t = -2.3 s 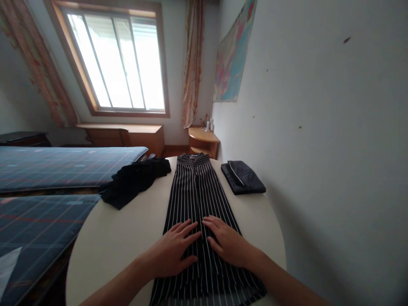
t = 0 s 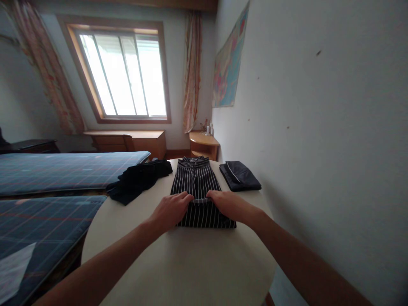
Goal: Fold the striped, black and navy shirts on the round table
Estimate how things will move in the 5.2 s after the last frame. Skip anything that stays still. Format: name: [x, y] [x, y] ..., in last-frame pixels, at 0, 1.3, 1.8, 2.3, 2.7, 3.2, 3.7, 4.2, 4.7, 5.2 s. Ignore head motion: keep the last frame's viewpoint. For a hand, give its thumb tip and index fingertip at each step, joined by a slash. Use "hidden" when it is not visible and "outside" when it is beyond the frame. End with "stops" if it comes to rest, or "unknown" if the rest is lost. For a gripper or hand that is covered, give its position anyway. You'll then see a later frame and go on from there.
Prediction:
black and white striped shirt: [199, 194] [198, 225] [195, 209] [195, 217] [195, 220] [196, 228] [198, 231] [199, 233] [199, 237] [198, 233]
left hand: [185, 204]/[190, 203] [181, 223]/[187, 220] [179, 188]/[182, 184] [175, 192]/[177, 182] [174, 187]/[174, 180] [177, 200]/[180, 192] [177, 199]/[180, 195] [179, 195]/[182, 190] [177, 206]/[182, 203] [176, 185]/[180, 184]
right hand: [217, 200]/[208, 201] [213, 225]/[212, 221] [204, 183]/[200, 181] [203, 197]/[201, 183] [212, 194]/[207, 182] [210, 200]/[208, 192] [217, 200]/[211, 193] [210, 193]/[206, 188] [214, 202]/[211, 201] [214, 185]/[206, 184]

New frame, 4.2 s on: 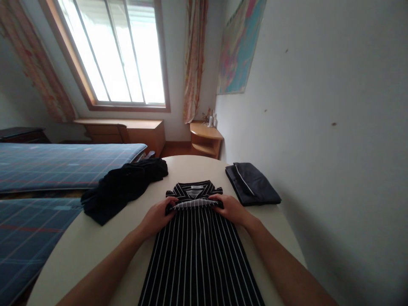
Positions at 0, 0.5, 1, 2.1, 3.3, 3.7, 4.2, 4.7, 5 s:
black and white striped shirt: [198, 245] [198, 252] [197, 252] [197, 240] [196, 231] [188, 220] stops
left hand: [174, 210]/[178, 202] [170, 228]/[177, 223] [168, 202]/[175, 199] [173, 192]/[172, 193] [194, 220]/[195, 201] [198, 219]/[191, 200] [196, 222]/[196, 208] [204, 258]/[211, 228] [202, 235]/[205, 222]
right hand: [214, 208]/[209, 200] [220, 224]/[215, 221] [221, 203]/[210, 200] [205, 188]/[206, 189] [208, 190]/[211, 186] [190, 200]/[193, 188] [189, 197]/[188, 189] [198, 192]/[200, 186] [204, 189]/[207, 182]

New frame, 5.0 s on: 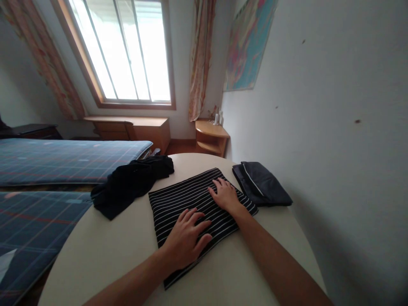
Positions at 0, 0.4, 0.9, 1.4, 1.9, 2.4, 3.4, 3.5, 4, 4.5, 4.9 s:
black and white striped shirt: [195, 216] [196, 217] [196, 220] [199, 219] [199, 217] [189, 224] [181, 224] [186, 221] [206, 199] stops
left hand: [209, 236]/[212, 222] [203, 240]/[207, 216] [203, 240]/[210, 215] [196, 223]/[198, 207] [189, 218]/[188, 201] [165, 188]/[173, 188] [158, 192]/[159, 188] [161, 192]/[161, 190] [173, 198]/[174, 192] [171, 198]/[174, 192] [174, 197]/[175, 196]
right hand: [210, 188]/[214, 181] [225, 186]/[229, 183] [226, 188]/[231, 190] [224, 179]/[223, 177] [221, 176]/[220, 174] [192, 172]/[194, 172] [152, 276]/[158, 234] [168, 274]/[167, 237] [204, 215]/[202, 210] [205, 213]/[200, 211] [196, 222]/[194, 214]

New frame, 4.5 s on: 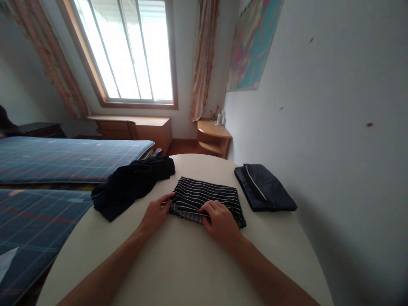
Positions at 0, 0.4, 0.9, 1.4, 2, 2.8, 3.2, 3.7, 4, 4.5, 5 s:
black and white striped shirt: [207, 201] [206, 201] [199, 203] [200, 227] [205, 229] [207, 228] [217, 219] [241, 190] [251, 175] [265, 186] [267, 188]
left hand: [172, 200]/[175, 193] [175, 199]/[175, 197] [167, 199]/[170, 197] [187, 217]/[195, 208] [195, 231]/[198, 208] [193, 223]/[191, 202] [184, 211]/[183, 197] stops
right hand: [206, 217]/[201, 214] [197, 226]/[195, 217] [205, 214]/[207, 198] [204, 210]/[210, 218] [215, 202]/[218, 199] [216, 205]/[214, 191] [227, 196]/[219, 189] [236, 167]/[230, 164] [250, 154]/[243, 149] [273, 176]/[268, 174] [247, 176]/[253, 173]

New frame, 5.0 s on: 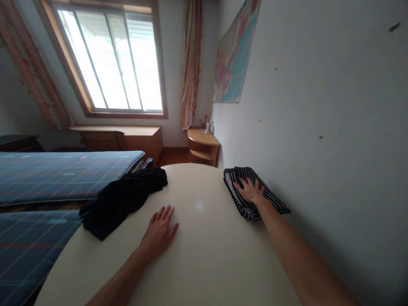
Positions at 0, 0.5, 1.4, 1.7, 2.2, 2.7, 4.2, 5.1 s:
black shirt: [129, 190] [129, 190] [129, 190] [129, 189] [139, 191] [152, 204] [183, 251] [187, 251]
left hand: [175, 223]/[174, 209] [161, 211]/[159, 199] [146, 203]/[141, 191] [146, 192]/[147, 186] [172, 203]/[183, 189] [178, 238]/[188, 216] [164, 216]/[167, 215] [166, 216]/[172, 198]
right hand: [235, 183]/[240, 179] [214, 197]/[209, 191] [202, 215]/[199, 208] [202, 215]/[199, 208] [200, 214]/[199, 201] [202, 228]/[196, 221] [209, 227]/[207, 223] [219, 219]/[209, 211]

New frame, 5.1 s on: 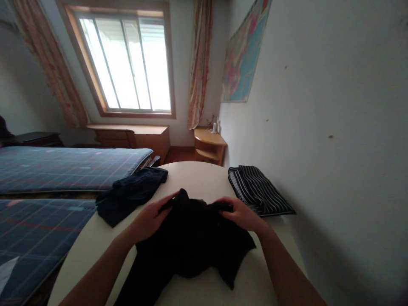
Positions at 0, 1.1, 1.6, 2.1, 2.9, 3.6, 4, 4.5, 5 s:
black shirt: [190, 240] [183, 218] [184, 194] [186, 189] [186, 191] [191, 189] [192, 190] [192, 185] [193, 186]
left hand: [172, 206]/[178, 191] [155, 197]/[157, 192] [164, 204]/[160, 197] [149, 179]/[150, 177] [164, 182]/[163, 174] [153, 175]/[152, 174] [163, 196]/[156, 174] [145, 173]/[147, 169] [151, 183]/[151, 166]
right hand: [221, 214]/[213, 206] [216, 204]/[216, 202] [202, 202]/[197, 191] [225, 176]/[221, 174] [209, 184]/[216, 179] [229, 170]/[235, 168] [220, 190]/[227, 175] [241, 168]/[245, 162] [245, 170]/[245, 161]

